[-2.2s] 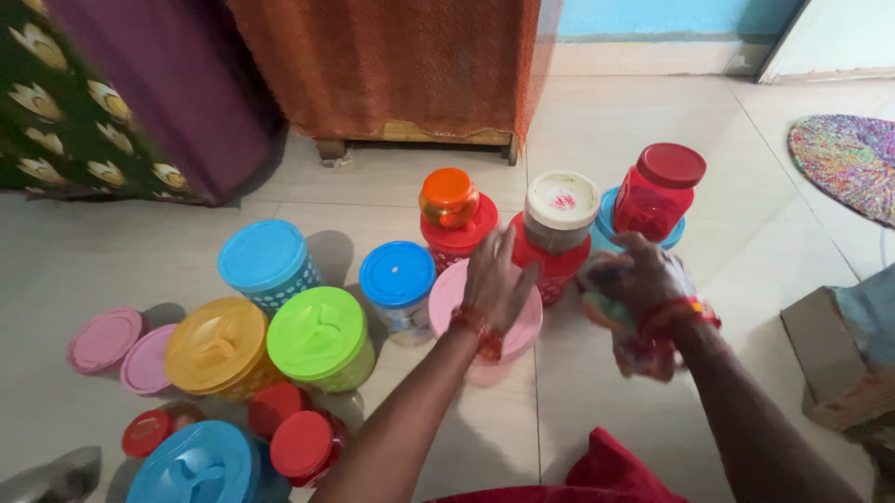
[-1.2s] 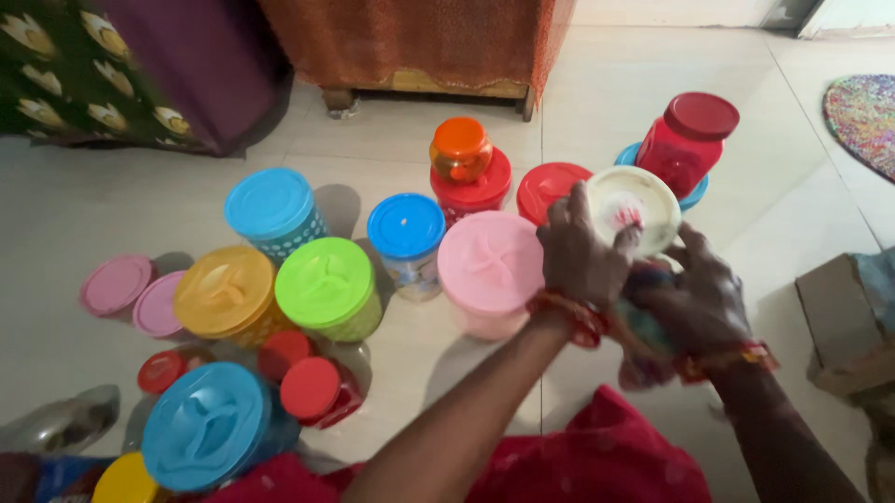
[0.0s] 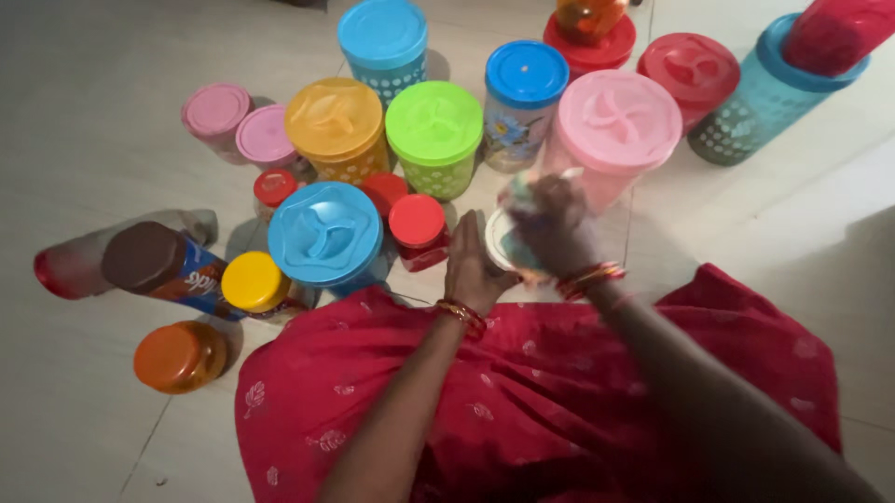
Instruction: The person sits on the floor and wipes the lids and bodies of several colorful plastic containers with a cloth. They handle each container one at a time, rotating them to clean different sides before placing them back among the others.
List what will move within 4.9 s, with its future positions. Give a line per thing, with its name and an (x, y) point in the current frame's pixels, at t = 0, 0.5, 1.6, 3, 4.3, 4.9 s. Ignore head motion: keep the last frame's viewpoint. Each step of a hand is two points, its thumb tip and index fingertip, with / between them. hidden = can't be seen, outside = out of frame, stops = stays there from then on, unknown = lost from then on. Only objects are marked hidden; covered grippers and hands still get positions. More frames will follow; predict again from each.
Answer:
multicolored wiping cloth: (523, 235) (513, 247) (537, 277) (559, 248) (512, 249) (538, 253)
small clear jar with white lid: (509, 243) (499, 249) (516, 256) (508, 250) (516, 266) (511, 268)
left hand: (520, 283)/(473, 216) (524, 288)/(486, 210) (530, 295)/(499, 217) (538, 280)/(472, 223) (526, 300)/(493, 232) (528, 278)/(480, 256)
right hand: (523, 231)/(533, 197) (513, 265)/(505, 254) (531, 267)/(518, 260) (578, 217)/(577, 204) (512, 238)/(518, 219) (538, 250)/(534, 235)

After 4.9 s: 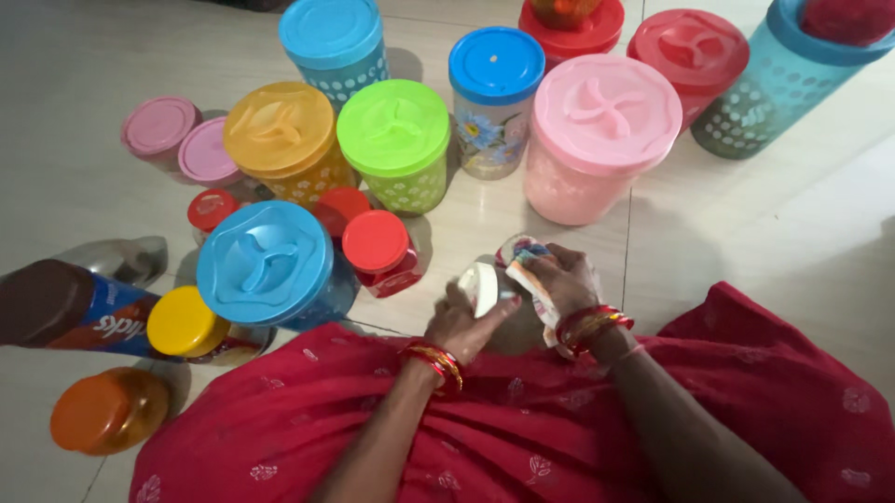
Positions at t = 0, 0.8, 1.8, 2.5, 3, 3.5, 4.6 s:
multicolored wiping cloth: (529, 277) (522, 261) (506, 277) (549, 319) (561, 249) (499, 264) (492, 276)
small clear jar with white lid: (496, 296) (527, 307) (512, 315) (501, 278) (505, 290) (484, 297) (483, 286)
left hand: (517, 308)/(464, 281) (501, 356)/(500, 265) (535, 340)/(494, 254) (520, 319)/(464, 233) (518, 337)/(486, 232) (515, 329)/(470, 241) (511, 311)/(473, 239)
right hand: (527, 274)/(523, 256) (525, 256)/(515, 240) (503, 280)/(503, 253) (543, 289)/(538, 280) (566, 264)/(580, 226) (497, 297)/(482, 274) (495, 299)/(480, 286)

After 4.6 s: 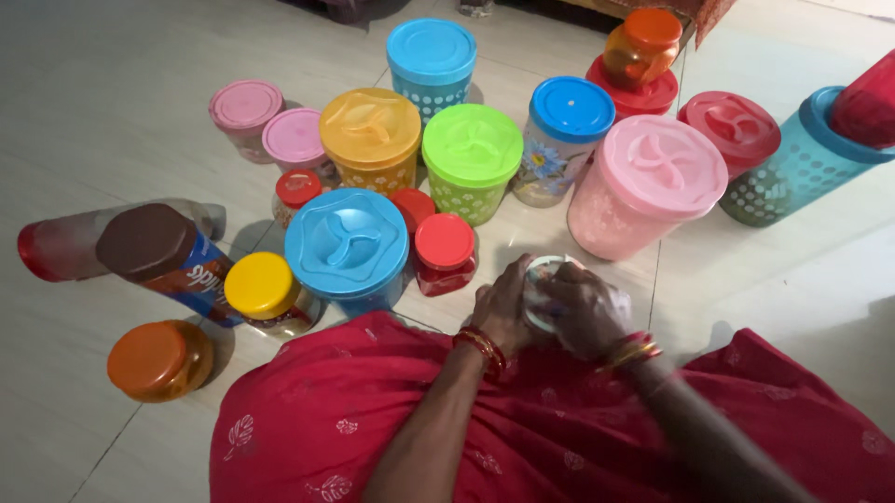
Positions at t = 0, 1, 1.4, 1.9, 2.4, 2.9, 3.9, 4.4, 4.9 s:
multicolored wiping cloth: (548, 291) (570, 282) (562, 303) (576, 280) (582, 302) (603, 314) (758, 278) (814, 257) (864, 275)
small clear jar with white lid: (545, 296) (549, 296) (547, 296) (564, 299) (559, 287) (540, 256) (522, 234) stops
red floral container with swirl lid: (727, 134) (727, 134) (727, 134) (727, 134) (727, 134) (727, 134) (727, 134) (755, 124) (759, 167)
left hand: (558, 326)/(531, 254) (560, 333)/(532, 253) (560, 340)/(540, 257) (567, 341)/(542, 256) (574, 323)/(539, 248) (563, 291)/(519, 222) (725, 247)/(734, 215) (777, 160)/(771, 148) (787, 201)/(793, 185)
right hand: (547, 311)/(535, 297) (560, 314)/(559, 303) (561, 315)/(552, 302) (579, 289)/(568, 269) (578, 316)/(574, 287) (610, 311)/(615, 287) (791, 231)/(807, 239) (836, 235)/(850, 241) (889, 246)/outside

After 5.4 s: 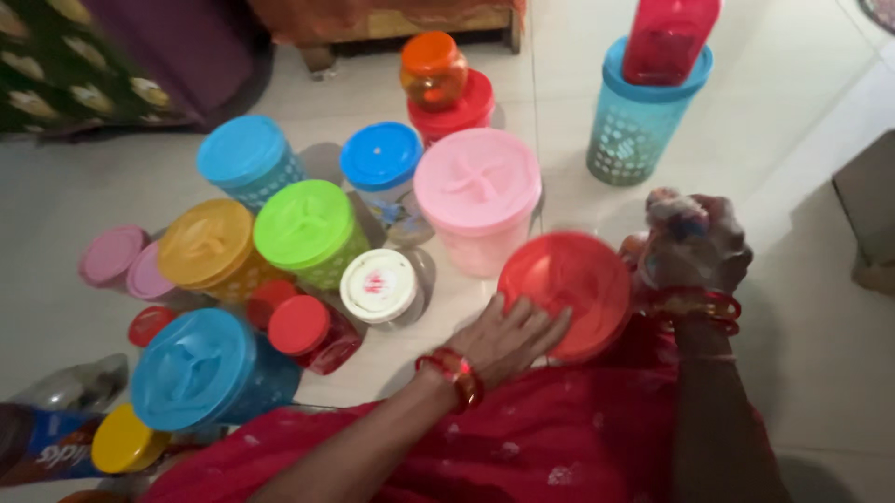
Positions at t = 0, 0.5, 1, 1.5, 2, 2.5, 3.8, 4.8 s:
multicolored wiping cloth: (660, 231) (530, 292) (459, 325) (533, 312) (502, 371) (501, 355) (469, 363) (450, 327)
red floral container with swirl lid: (565, 295) (472, 358) (466, 357) (472, 366) (478, 348) (475, 346) (493, 337) (484, 352)
left hand: (538, 353)/(568, 311) (427, 400)/(458, 369) (422, 322)/(407, 301) (418, 318)/(429, 311) (417, 313)/(424, 309) (430, 311)/(425, 310) (438, 314)/(446, 288) (425, 315)/(446, 304)
right hand: (650, 208)/(671, 217) (516, 289)/(519, 265) (461, 347)/(452, 315) (451, 328)/(434, 316) (509, 385)/(494, 362) (519, 357)/(495, 354) (450, 404)/(434, 404) (455, 320)/(447, 319)

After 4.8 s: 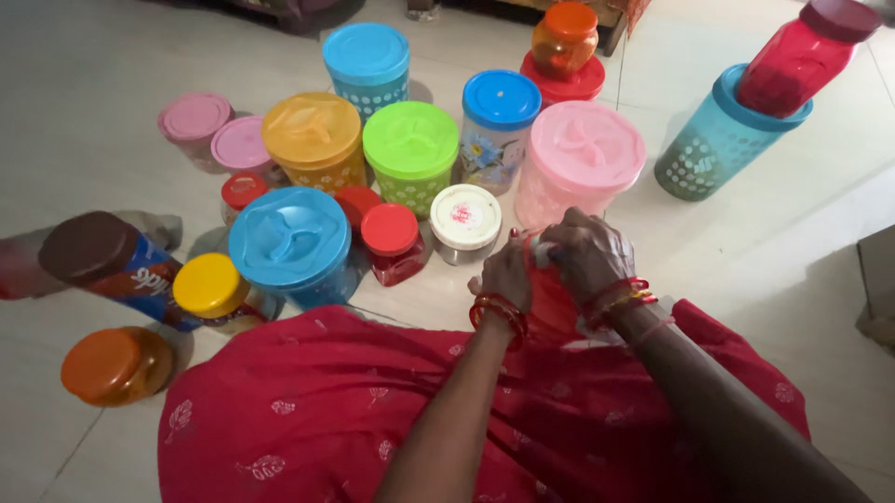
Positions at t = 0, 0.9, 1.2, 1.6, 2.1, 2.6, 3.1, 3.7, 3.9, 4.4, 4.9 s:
multicolored wiping cloth: (548, 254) (609, 270) (599, 300) (700, 316) (617, 257) (501, 294) (533, 282) (485, 288) (521, 279) (552, 300) (546, 315)
red floral container with swirl lid: (555, 291) (566, 289) (567, 283) (578, 285) (513, 289) (480, 310) (496, 319) (479, 306) (497, 316) (511, 333) (513, 311)
left hand: (515, 242)/(529, 242) (527, 247)/(530, 239) (525, 245)/(522, 236) (618, 338)/(572, 233) (525, 342)/(512, 269) (464, 343)/(444, 262) (455, 357)/(470, 268) (452, 348)/(450, 267) (451, 359)/(469, 270) (505, 309)/(455, 282) (501, 322)/(474, 265)
right hand: (556, 249)/(547, 246) (610, 265)/(610, 262) (608, 310)/(601, 300) (722, 276)/(717, 281) (652, 238)/(655, 227) (484, 295)/(490, 267) (514, 243)/(508, 235) (494, 270)/(487, 251) (507, 247)/(496, 247) (560, 277)/(552, 270) (551, 276)/(550, 256)

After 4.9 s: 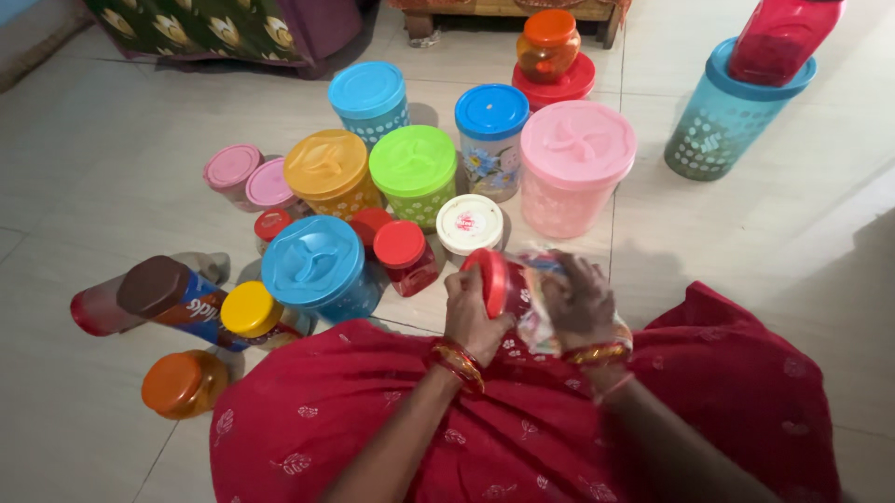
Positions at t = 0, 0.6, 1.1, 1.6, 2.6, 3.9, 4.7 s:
multicolored wiping cloth: (545, 305) (540, 265) (517, 281) (563, 298) (545, 296) (562, 269) (532, 262)
red floral container with swirl lid: (517, 305) (527, 318) (496, 296) (522, 305) (523, 308) (528, 305) (531, 313)
left hand: (506, 316)/(476, 265) (509, 357)/(508, 276) (493, 301)/(466, 263) (505, 333)/(484, 261) (515, 326)/(507, 261) (503, 292)/(491, 256) (490, 268)/(496, 257)
right hand: (546, 267)/(543, 248) (531, 250)/(522, 248) (509, 283)/(505, 255) (550, 273)/(543, 258) (539, 251)/(527, 242) (560, 284)/(546, 262) (520, 275)/(510, 272)

